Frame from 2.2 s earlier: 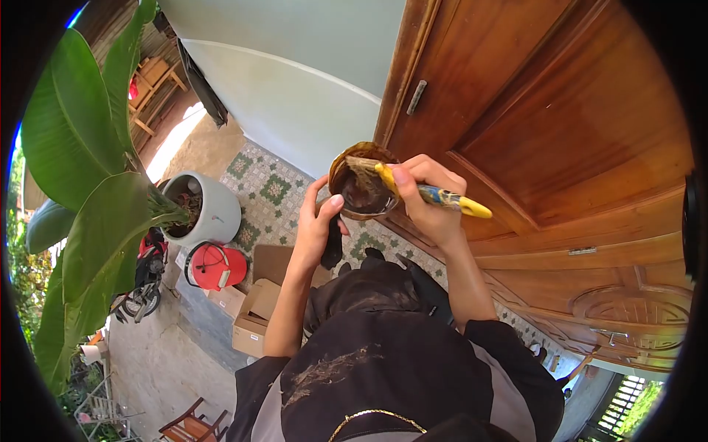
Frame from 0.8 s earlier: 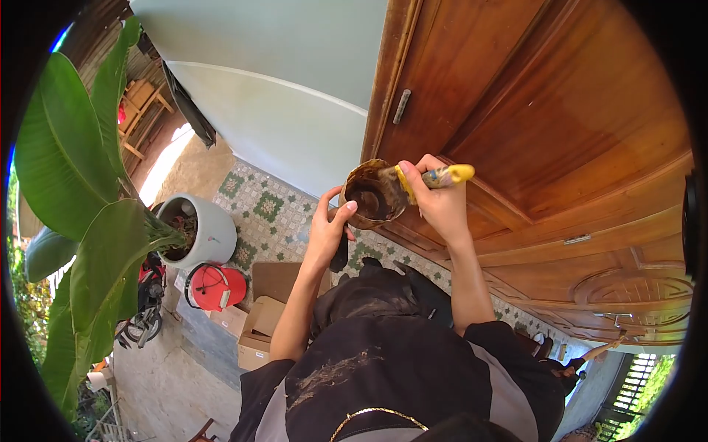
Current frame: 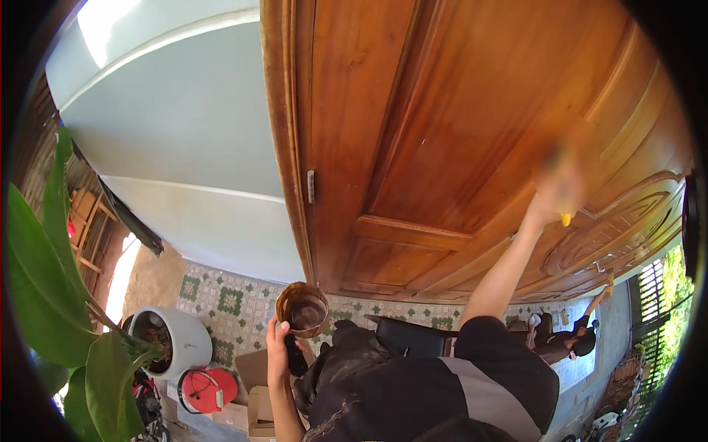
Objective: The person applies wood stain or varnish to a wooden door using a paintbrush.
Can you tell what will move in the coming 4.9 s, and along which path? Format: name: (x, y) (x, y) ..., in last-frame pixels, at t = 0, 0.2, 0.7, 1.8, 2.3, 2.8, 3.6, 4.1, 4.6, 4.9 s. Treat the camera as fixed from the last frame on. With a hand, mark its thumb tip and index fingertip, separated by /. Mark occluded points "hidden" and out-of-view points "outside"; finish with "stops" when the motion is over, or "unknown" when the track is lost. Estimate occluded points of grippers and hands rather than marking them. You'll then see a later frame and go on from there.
yellow-handled paintbrush: (560, 182) (566, 183) (544, 202) (404, 283) (387, 277) (381, 292) (490, 281) (480, 274) (466, 274) (484, 274)
stained varnish cup: (302, 309) (300, 313) (305, 315) (322, 337) (308, 344) (320, 368) (365, 365) (376, 352) (371, 336) (365, 340)
small black device: (295, 356) (290, 357) (296, 358) (338, 362) (326, 367) (344, 383) (382, 383) (388, 372) (380, 360) (376, 363)
left hand: (282, 322)/(287, 320) (280, 326)/(280, 316) (289, 328)/(288, 320) (318, 352)/(319, 346) (305, 362)/(312, 354) (323, 386)/(323, 376) (364, 381)/(362, 370) (372, 365)/(373, 356) (364, 349)/(372, 346) (359, 353)/(367, 348)
right hand: (569, 164)/(567, 170) (574, 158)/(567, 163) (549, 185)/(544, 191) (408, 276)/(404, 276) (392, 266)/(387, 271) (387, 284)/(380, 285) (502, 279)/(493, 273) (481, 270)/(479, 271) (464, 270)/(465, 273) (480, 268)/(482, 270)

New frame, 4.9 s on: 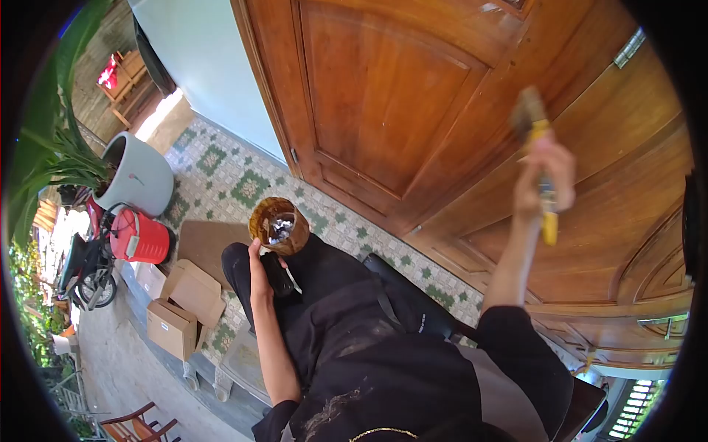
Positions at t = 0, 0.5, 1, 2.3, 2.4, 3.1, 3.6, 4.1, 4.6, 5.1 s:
yellow-handled paintbrush: (541, 161) (435, 209) (427, 201) (417, 188) (405, 200) (400, 220) (406, 219) (426, 217) (445, 204) (439, 212)
stained varnish cup: (279, 227) (277, 224) (302, 227) stops
small black device: (277, 275) (276, 272) (298, 274) stops
left hand: (254, 238)/(278, 243) (255, 237)/(270, 238) (286, 238)/(290, 233) stops
right hand: (534, 141)/(537, 148) (433, 202)/(435, 207) (423, 192)/(426, 197) (404, 169)/(413, 179) (390, 187)/(401, 196) (388, 218)/(395, 220) (394, 217)/(402, 220) (411, 210)/(419, 214) (429, 194)/(436, 200) (428, 214)/(433, 213)

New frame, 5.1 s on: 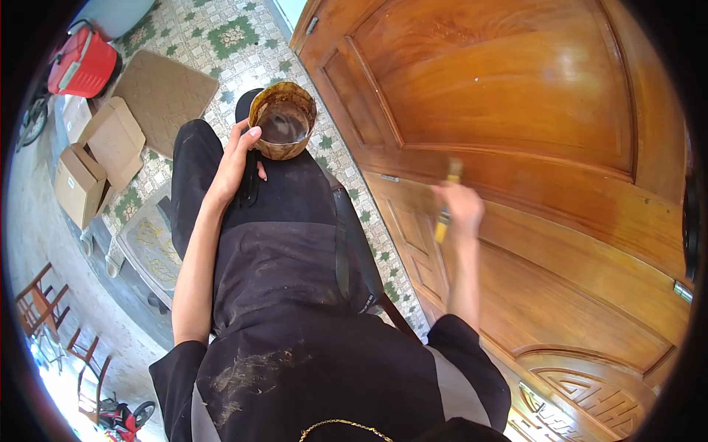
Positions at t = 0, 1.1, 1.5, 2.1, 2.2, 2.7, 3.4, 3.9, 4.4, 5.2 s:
yellow-handled paintbrush: (449, 198) (559, 272) (399, 188) (357, 173) (354, 173) (364, 154) (357, 137) (352, 135) (346, 137) (353, 138)
stained varnish cup: (282, 120) (284, 120) (276, 126) (254, 136) (256, 134) (285, 130) (263, 144) (249, 153) (263, 146) (275, 143)
small black device: (249, 181) (249, 180) (242, 190) (235, 190) (238, 185) (259, 174) (240, 193) (234, 205) (232, 193) hidden
left hand: (256, 128)/(259, 120) (258, 125)/(261, 121) (251, 134)/(247, 124) (230, 148)/(229, 137) (234, 142)/(231, 135) (262, 132)/(256, 128) (228, 153)/(229, 143) (212, 166)/(217, 155) (228, 155)/(231, 136) (246, 157)/(245, 127)
right hand: (436, 191)/(443, 195) (572, 264)/(553, 250) (389, 179)/(398, 189) (352, 174)/(351, 173) (351, 174)/(349, 173) (360, 153)/(361, 151) (358, 136)/(358, 137) (346, 132)/(346, 130) (344, 137)/(342, 133) (350, 154)/(348, 150)

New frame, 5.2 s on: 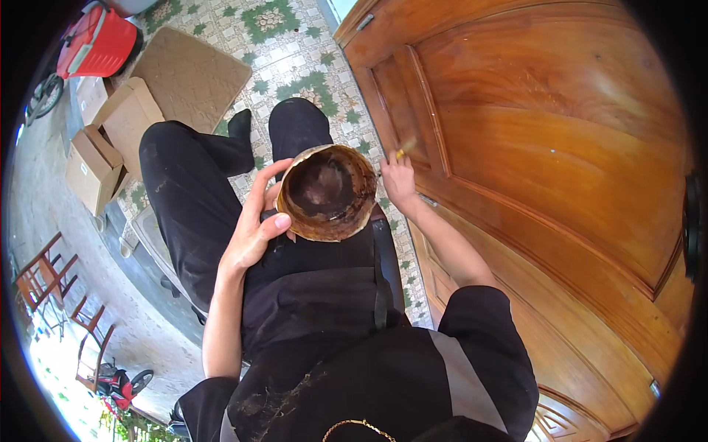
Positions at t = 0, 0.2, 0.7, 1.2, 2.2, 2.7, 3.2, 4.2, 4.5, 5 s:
yellow-handled paintbrush: (397, 156) (403, 140) (422, 214) (435, 169) (450, 178) (413, 55) (439, 153) (491, 267) (539, 307) hidden
stained varnish cup: (326, 193) (330, 191) (326, 184) stops
left hand: (293, 217)/(288, 161) (297, 214)/(291, 159) (289, 204)/(289, 159) (301, 194)/(299, 163) (303, 195)/(297, 162) unknown
right hand: (391, 173)/(389, 168) (400, 152)/(399, 145) (420, 218)/(420, 214) (435, 173)/(435, 163) (447, 176)/(452, 174) (406, 51)/(410, 49) (436, 150)/(439, 150) (499, 259)/(497, 263) (552, 301)/(562, 297) unknown

